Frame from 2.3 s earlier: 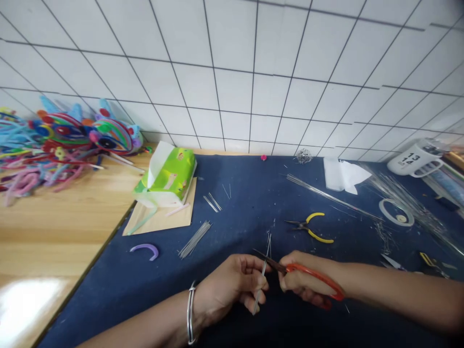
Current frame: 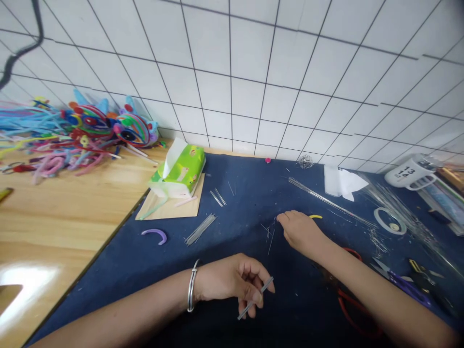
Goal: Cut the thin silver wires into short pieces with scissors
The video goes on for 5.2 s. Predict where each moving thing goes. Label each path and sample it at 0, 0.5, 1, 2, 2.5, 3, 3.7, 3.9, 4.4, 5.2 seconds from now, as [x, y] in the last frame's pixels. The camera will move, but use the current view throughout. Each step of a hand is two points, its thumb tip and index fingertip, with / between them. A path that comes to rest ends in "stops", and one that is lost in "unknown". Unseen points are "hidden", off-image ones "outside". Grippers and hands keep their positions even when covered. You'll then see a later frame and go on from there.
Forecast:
short bundle of silver wires: [255, 299] [254, 302] [255, 297] [254, 295] [255, 295] [250, 299] [233, 216] [238, 217] stops
small silver wire offcuts: [270, 233] [270, 233] [270, 233] [268, 235] [269, 237] [258, 227] [243, 213] stops
left hand: [264, 303]/[274, 292] [263, 308]/[274, 295] [262, 305]/[273, 291] [263, 301]/[273, 288] [264, 301]/[274, 288] [258, 304]/[273, 293] [239, 223]/[240, 224] [239, 217]/[240, 218] [239, 219]/[241, 220] [239, 220]/[238, 222]
right hand: [288, 225]/[280, 223] [296, 226]/[293, 228] [282, 225]/[281, 226] [270, 225]/[270, 228] [278, 241]/[273, 243] [272, 244]/[268, 246] [248, 215]/[247, 215] [248, 217]/[245, 218] [247, 219]/[244, 220] [249, 216]/[247, 217]

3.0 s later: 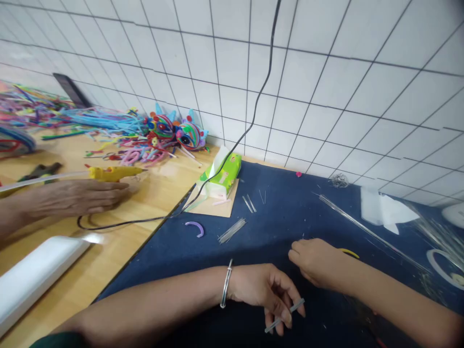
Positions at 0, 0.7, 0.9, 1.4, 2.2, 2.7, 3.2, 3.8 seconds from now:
short bundle of silver wires: [284, 316] [273, 226] [273, 228] [274, 228] [274, 228] [285, 253] [287, 254] [289, 261]
small silver wire offcuts: [290, 242] [277, 225] [275, 228] [276, 229] [277, 228] [253, 200] [263, 198] [248, 201]
left hand: [294, 324]/[308, 317] [279, 234]/[278, 236] [274, 229]/[274, 229] [274, 230]/[275, 232] [274, 231]/[272, 233] [289, 264]/[287, 261] [290, 269]/[286, 266] [292, 275]/[291, 270]
right hand: [303, 264]/[299, 265] [282, 228]/[281, 228] [283, 230]/[279, 230] [281, 232]/[277, 232] [284, 229]/[281, 230] [256, 205]/[255, 206] [265, 202]/[265, 205] [250, 204]/[255, 204]

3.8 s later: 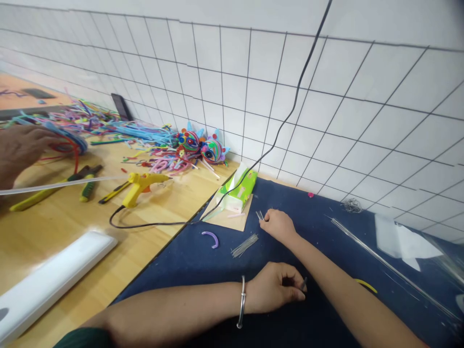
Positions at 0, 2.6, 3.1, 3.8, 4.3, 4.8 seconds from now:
short bundle of silver wires: [304, 284] [247, 241] [246, 240] hidden hidden hidden
left hand: [307, 300]/[306, 295] [248, 235]/[246, 239] [248, 234]/[246, 239] [295, 257]/[291, 262] [304, 268]/[301, 276] [308, 270]/[304, 278]

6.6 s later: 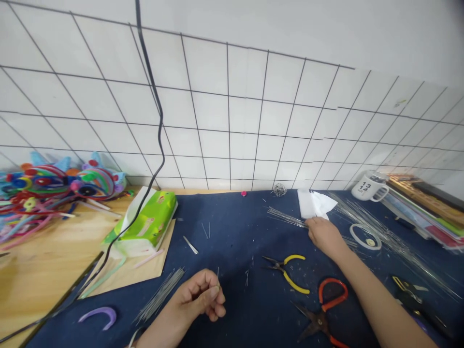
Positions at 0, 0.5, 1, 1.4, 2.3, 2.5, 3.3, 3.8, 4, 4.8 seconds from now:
long bundle of silver wires: hidden hidden [316, 228] [320, 227] [323, 191] [316, 195] [324, 190] [216, 209] [219, 210] [205, 203]
left hand: [219, 287]/[219, 297] [220, 286]/[220, 297] [220, 288]/[221, 300] [219, 289]/[220, 299] [221, 291]/[222, 299] [221, 294]/[225, 292] [198, 267]/[200, 264] [206, 275]/[209, 275] [205, 277]/[208, 279] [208, 279]/[214, 280]
right hand: [311, 229]/[309, 227] [318, 227]/[314, 225] [320, 231]/[317, 229] [321, 226]/[323, 228] [310, 221]/[306, 223] [306, 225]/[303, 226] [292, 230]/[288, 228] [209, 258]/[206, 258] [209, 263]/[207, 260] [206, 271]/[203, 271]

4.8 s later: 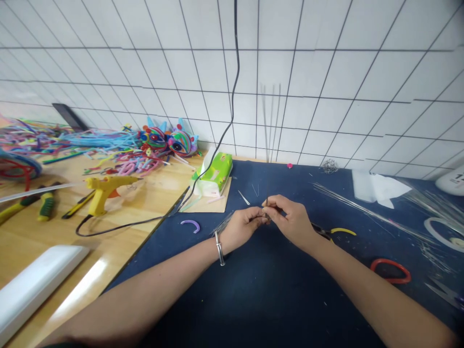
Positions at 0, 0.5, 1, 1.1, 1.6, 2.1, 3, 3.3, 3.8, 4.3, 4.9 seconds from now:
red-handled scissors: [384, 273] [384, 273] [384, 273] [384, 273] [384, 273] [384, 273] [384, 273] [384, 273] [384, 273] [384, 273] [400, 302]
long bundle of silver wires: [270, 155] [285, 159] [283, 162] [283, 162] [285, 163] [285, 162] [288, 173] [288, 165] [284, 165] [295, 158] [295, 183]
left hand: [266, 218]/[270, 222] [268, 219]/[271, 225] [268, 218]/[271, 225] [268, 218]/[271, 225] [268, 219]/[271, 226] [268, 220]/[270, 225] [270, 221]/[271, 225] [268, 220]/[271, 223] [267, 222]/[268, 226] [277, 223]/[279, 226] [289, 238]/[287, 239]
right hand: [269, 208]/[266, 208] [274, 206]/[271, 207] [277, 203]/[271, 205] [274, 209]/[268, 208] [271, 214]/[269, 218] [271, 213]/[270, 217] [276, 204]/[273, 211] [274, 207]/[271, 213] [269, 213]/[269, 217] [280, 211]/[280, 217] [384, 278]/[372, 253]

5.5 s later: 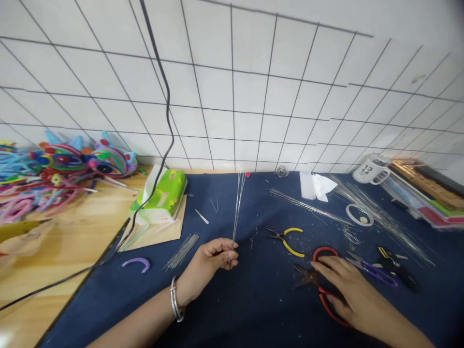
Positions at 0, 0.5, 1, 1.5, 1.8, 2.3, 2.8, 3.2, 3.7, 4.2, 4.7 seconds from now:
red-handled scissors: [320, 280] [304, 273] [287, 264] [269, 256] [268, 251] [264, 248] [269, 255] [268, 258] [267, 259] [267, 260] [271, 266]
long bundle of silver wires: [237, 211] [238, 203] [241, 203] [234, 199] [233, 198] [234, 202] [246, 213] [248, 217] [248, 219] [249, 220] [250, 232]
left hand: [236, 252]/[238, 247] [235, 249]/[235, 246] [235, 250]/[238, 241] [231, 245]/[233, 234] [231, 244]/[233, 233] [231, 246]/[234, 235] [237, 258]/[241, 246] [238, 265]/[243, 250] [239, 265]/[245, 252] [239, 266]/[245, 253] [241, 273]/[247, 261]

